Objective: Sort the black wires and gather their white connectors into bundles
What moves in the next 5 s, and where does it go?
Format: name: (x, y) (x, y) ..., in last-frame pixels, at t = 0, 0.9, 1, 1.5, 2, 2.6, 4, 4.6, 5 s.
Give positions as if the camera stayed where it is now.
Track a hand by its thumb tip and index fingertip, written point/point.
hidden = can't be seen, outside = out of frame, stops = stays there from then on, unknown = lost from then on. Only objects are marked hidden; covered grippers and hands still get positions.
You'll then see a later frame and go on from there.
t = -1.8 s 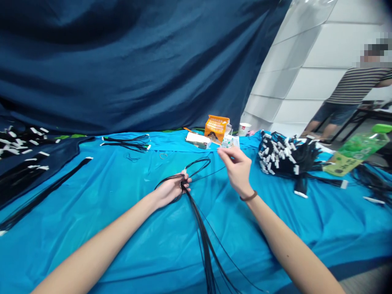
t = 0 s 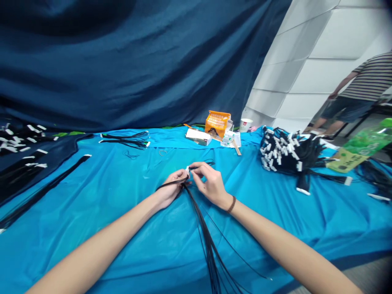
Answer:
black wire bundle with white connector: (185, 186) (183, 185) (183, 185) (184, 185) (183, 184) (182, 183) (184, 187) (184, 185) (179, 178)
left hand: (190, 172)/(191, 174) (184, 172)/(185, 171) (184, 173)/(185, 172) (185, 174)/(185, 172) (187, 171)/(188, 171) (185, 168)/(187, 173) (190, 171)/(189, 179) (188, 170)/(190, 177) (179, 166)/(179, 166)
right hand: (193, 174)/(192, 176) (189, 188)/(183, 189) (188, 188)/(184, 189) (188, 187)/(182, 187) (200, 165)/(197, 164) (200, 172)/(202, 178) (198, 173)/(198, 177) (195, 174)/(191, 172) (193, 186)/(187, 185)

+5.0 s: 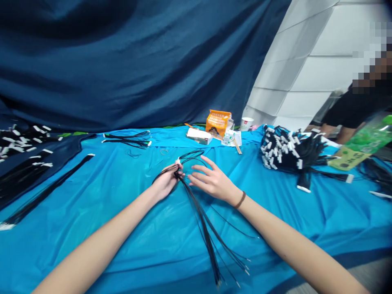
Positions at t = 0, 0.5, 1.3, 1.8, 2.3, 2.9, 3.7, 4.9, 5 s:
black wire bundle with white connector: (180, 177) (183, 181) (186, 184) (187, 184) (186, 183) (185, 182) (187, 182) stops
left hand: (181, 165)/(181, 166) (183, 168)/(183, 169) (187, 170)/(187, 171) (190, 171)/(190, 171) (188, 169)/(189, 169) (187, 167)/(189, 172) (189, 170)/(191, 174) (191, 170)/(190, 179) (192, 170)/(191, 179)
right hand: (194, 184)/(188, 184) (201, 169)/(195, 170) (192, 184)/(187, 183) (192, 183)/(188, 182) (194, 174)/(190, 175) (201, 171)/(200, 173) (199, 172)/(199, 175) stops

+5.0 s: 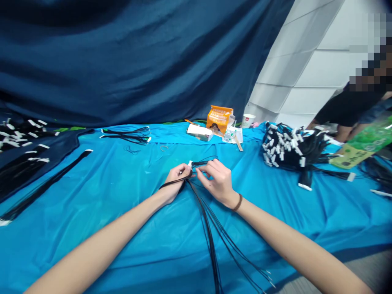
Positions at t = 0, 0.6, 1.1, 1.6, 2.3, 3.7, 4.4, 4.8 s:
right hand: (198, 170)/(198, 173) (197, 172)/(196, 174) (193, 185)/(189, 185) (191, 184)/(187, 184) (220, 145)/(214, 143) (198, 169)/(200, 174) (198, 172)/(196, 175) (197, 171)/(195, 175)

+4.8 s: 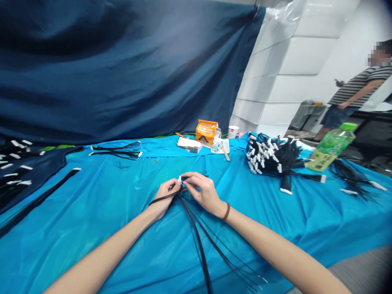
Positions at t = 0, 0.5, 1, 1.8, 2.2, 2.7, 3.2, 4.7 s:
black wire bundle with white connector: (179, 195) (180, 195) (181, 196) (172, 190) (173, 192) (176, 194) stops
left hand: (183, 182)/(181, 191) (184, 183)/(184, 191) (184, 183)/(183, 192) (170, 177)/(170, 178) (173, 178)/(173, 179) (176, 181)/(178, 182) (179, 184)/(180, 183) (178, 181)/(179, 182)
right hand: (186, 184)/(184, 188) (187, 184)/(184, 189) (187, 184)/(184, 189) (188, 190)/(182, 189) (190, 184)/(185, 185) (184, 193)/(179, 192) (182, 194)/(180, 193) (213, 156)/(209, 150)

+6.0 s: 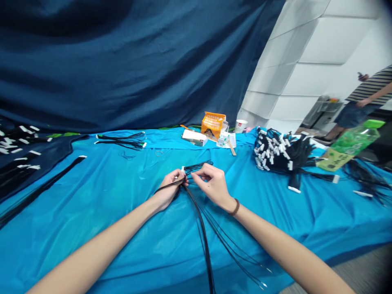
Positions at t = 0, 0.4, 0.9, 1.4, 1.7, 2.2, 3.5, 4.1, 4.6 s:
right hand: (193, 173)/(195, 180) (192, 175)/(192, 179) (193, 175)/(188, 171) (188, 189)/(183, 188) (187, 190)/(181, 188) (186, 190)/(181, 187) (196, 176)/(198, 183) stops

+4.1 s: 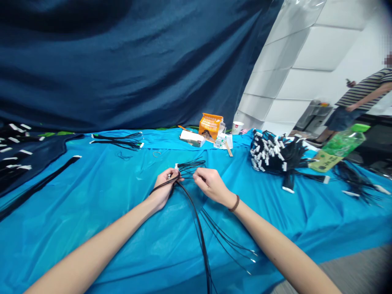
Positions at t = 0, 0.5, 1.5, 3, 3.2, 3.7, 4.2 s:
black wire bundle with white connector: (178, 182) (178, 183) (184, 190) (175, 181) (178, 185) stops
left hand: (181, 171)/(181, 175) (182, 172)/(181, 176) (187, 178)/(187, 183) (173, 169)/(175, 170) (177, 171)/(179, 173) (181, 174)/(181, 174) (181, 174)/(182, 174)
right hand: (195, 176)/(197, 184) (195, 175)/(197, 184) (190, 180)/(189, 186) (195, 179)/(191, 180) (188, 185)/(186, 187) (186, 186)/(187, 189) (185, 186)/(187, 188)

